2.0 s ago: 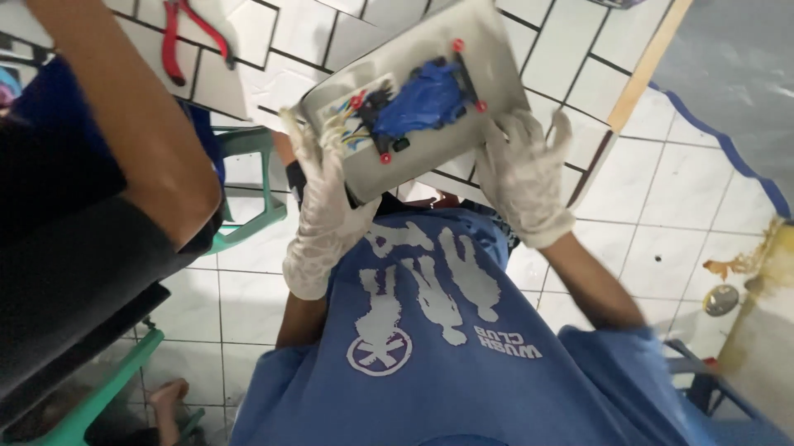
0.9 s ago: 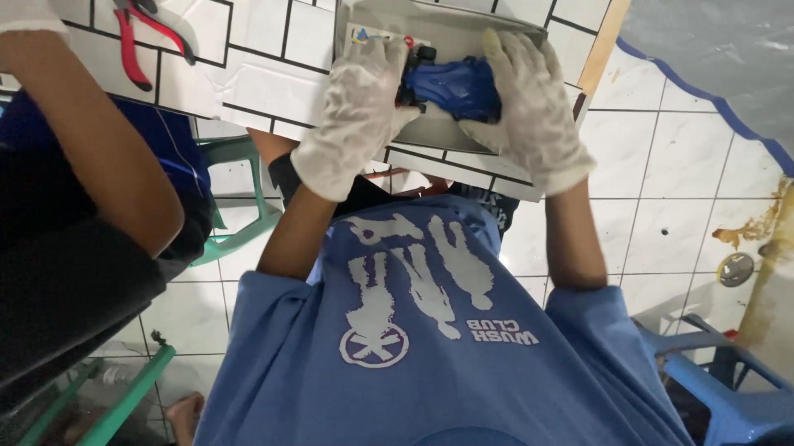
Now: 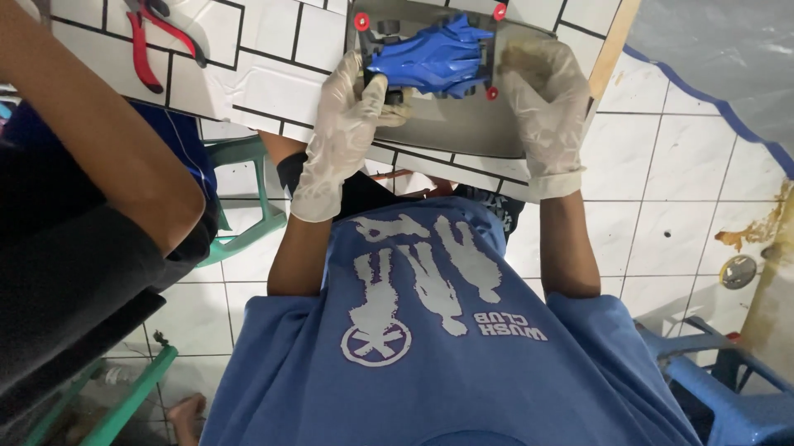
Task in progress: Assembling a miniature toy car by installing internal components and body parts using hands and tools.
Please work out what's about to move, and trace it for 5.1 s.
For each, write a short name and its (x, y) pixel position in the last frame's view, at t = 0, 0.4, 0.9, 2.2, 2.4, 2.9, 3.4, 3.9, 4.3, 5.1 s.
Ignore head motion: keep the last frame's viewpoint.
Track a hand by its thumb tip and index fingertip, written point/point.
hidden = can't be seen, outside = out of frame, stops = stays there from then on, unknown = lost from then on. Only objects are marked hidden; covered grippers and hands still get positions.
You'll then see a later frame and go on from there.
black toy car chassis: (428, 62) (434, 77) (424, 78) (445, 66) (424, 57) (412, 72) (404, 66) (399, 84) (415, 108) (401, 150)
blue car body shell: (432, 61) (436, 75) (429, 79) (452, 64) (446, 68) (508, 81) (532, 73) (481, 79) (434, 106) (434, 106)
red roller: (500, 11) (516, 38) (504, 38) (519, 15) (495, 6) (468, 51) (460, 40) (477, 63) (486, 98) (467, 151)
red roller: (491, 92) (497, 120) (487, 119) hidden hidden (457, 115) (452, 106) (450, 143) (454, 166) (430, 215)
left hand: (383, 79)/(389, 54) (400, 82)/(405, 65) (392, 84)/(392, 73) (388, 75)/(418, 86) (365, 71)/(399, 76) (361, 55)/(366, 52) (370, 49)/(374, 45) (332, 58)/(354, 46) (360, 89)/(372, 81) (332, 122)/(353, 107)
right hand: (508, 76)/(517, 47) (488, 97)/(504, 68) (491, 88)/(503, 72) (475, 79)/(496, 54) (472, 94)/(502, 79) (540, 99)/(566, 91) (561, 89)/(590, 49) (482, 86)/(502, 40) (496, 85)/(490, 41) (470, 109)/(469, 93)

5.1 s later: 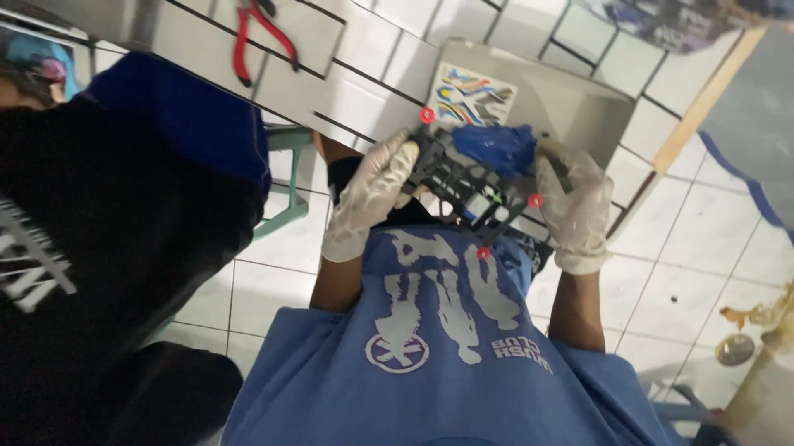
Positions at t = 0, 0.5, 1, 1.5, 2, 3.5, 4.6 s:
black toy car chassis: (469, 186) (443, 175) (435, 187) (435, 185) (446, 179) (455, 176) (478, 166)
red roller: (535, 201) (509, 183) (499, 196) (498, 192) (513, 181) (528, 174) hidden
red roller: (484, 253) (462, 239) (453, 248) (452, 245) (471, 235) (486, 233) (483, 240)
left hand: (409, 146)/(431, 135) (389, 137)/(406, 149) (392, 161)/(409, 164) (409, 166)/(416, 153) (413, 167)/(413, 168) (420, 169)/(427, 163) (443, 152)/(444, 142)
right hand: (541, 159)/(543, 144) (540, 157)/(541, 145) (542, 158)/(541, 147) (544, 156)/(542, 147) (545, 153)/(545, 144) (546, 156)/(546, 148) (539, 195)/(541, 189)

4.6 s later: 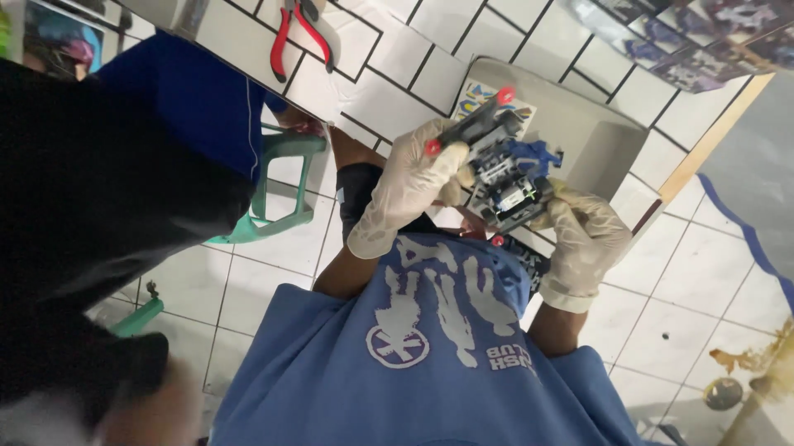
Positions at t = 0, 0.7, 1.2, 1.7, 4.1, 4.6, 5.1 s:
black toy car chassis: (499, 167) (538, 130) (533, 121) (527, 125) (490, 108) (515, 110) (533, 118)
red roller: hidden (533, 214) (544, 199) (545, 187) (562, 160) (571, 153) hidden
red roller: (498, 240) (482, 206) (473, 184) (480, 194) (469, 184) (498, 186) (506, 189)
left hand: (467, 150)/(468, 142) (512, 98)/(532, 70) (509, 117)/(508, 81) (497, 125)/(510, 111) (451, 94)/(491, 115) (522, 119)/(526, 100) (557, 126)/(568, 107)
right hand: (555, 201)/(558, 195) (635, 178)/(647, 144) (558, 134)/(565, 117) (547, 136)/(562, 118) (553, 161)/(564, 144) (578, 157)/(570, 161) (551, 171)/(550, 178)

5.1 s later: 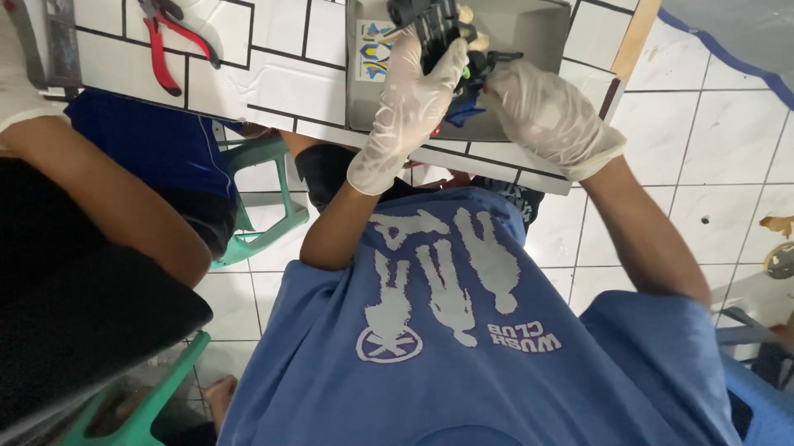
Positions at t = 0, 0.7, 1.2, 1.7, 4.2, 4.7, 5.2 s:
black toy car chassis: (444, 43) (439, 42) (455, 38) (446, 12) (433, 16) (433, 12) (387, 15)
red roller: (435, 131) hidden hidden (470, 75) hidden hidden hidden
left hand: (463, 44)/(466, 18) (461, 60)/(460, 32) (453, 53)/(467, 23) (449, 7)/(452, 7) (441, 8)/outside (439, 29)/outside (429, 59)/(391, 12)
right hand: (490, 93)/(492, 102) (503, 82)/(502, 87) (500, 86)/(495, 83) (486, 77)/(487, 86) (477, 90)/(482, 89) (485, 87)/(483, 86) (479, 110)/(474, 103)

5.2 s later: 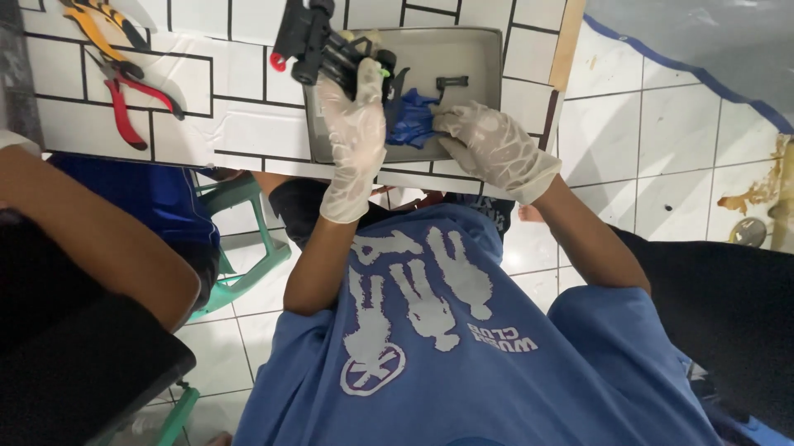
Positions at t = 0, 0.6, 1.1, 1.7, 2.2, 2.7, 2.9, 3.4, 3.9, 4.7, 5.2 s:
black toy car chassis: (341, 59) (279, 51) outside outside outside outside outside outside outside outside (342, 72)
left hand: (385, 93)/(344, 57) (312, 52)/(293, 23) outside outside outside outside outside outside outside outside (322, 48)/(353, 33)
right hand: (439, 133)/(433, 127) (513, 84)/(499, 77) outside outside outside outside outside outside outside (720, 93)/(716, 28) (577, 171)/(542, 166)

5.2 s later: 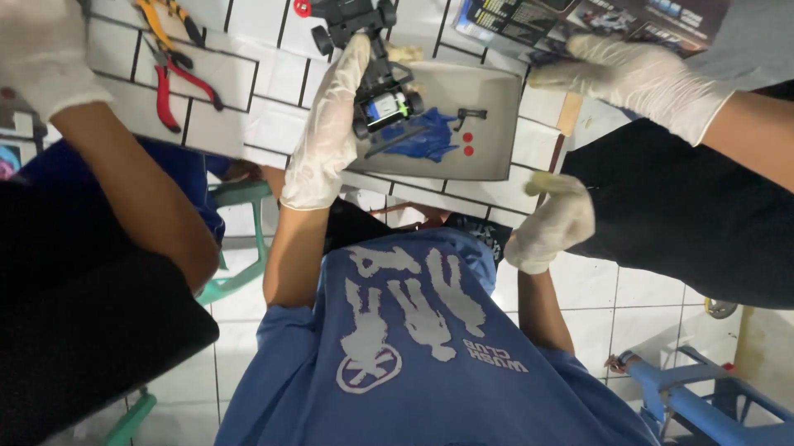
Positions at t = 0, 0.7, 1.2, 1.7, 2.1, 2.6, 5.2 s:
black toy car chassis: (372, 72) (396, 81) (409, 73) (434, 101) (419, 122) stops
left hand: (361, 46)/(386, 42) (378, 38)/(394, 29) (414, 63)/(414, 95) (433, 105)/(419, 108) (431, 106)/(435, 97) (422, 103)/(419, 99) (432, 132)/(419, 106)
right hand: (572, 187)/(541, 181) (449, 78)/(442, 69) unknown

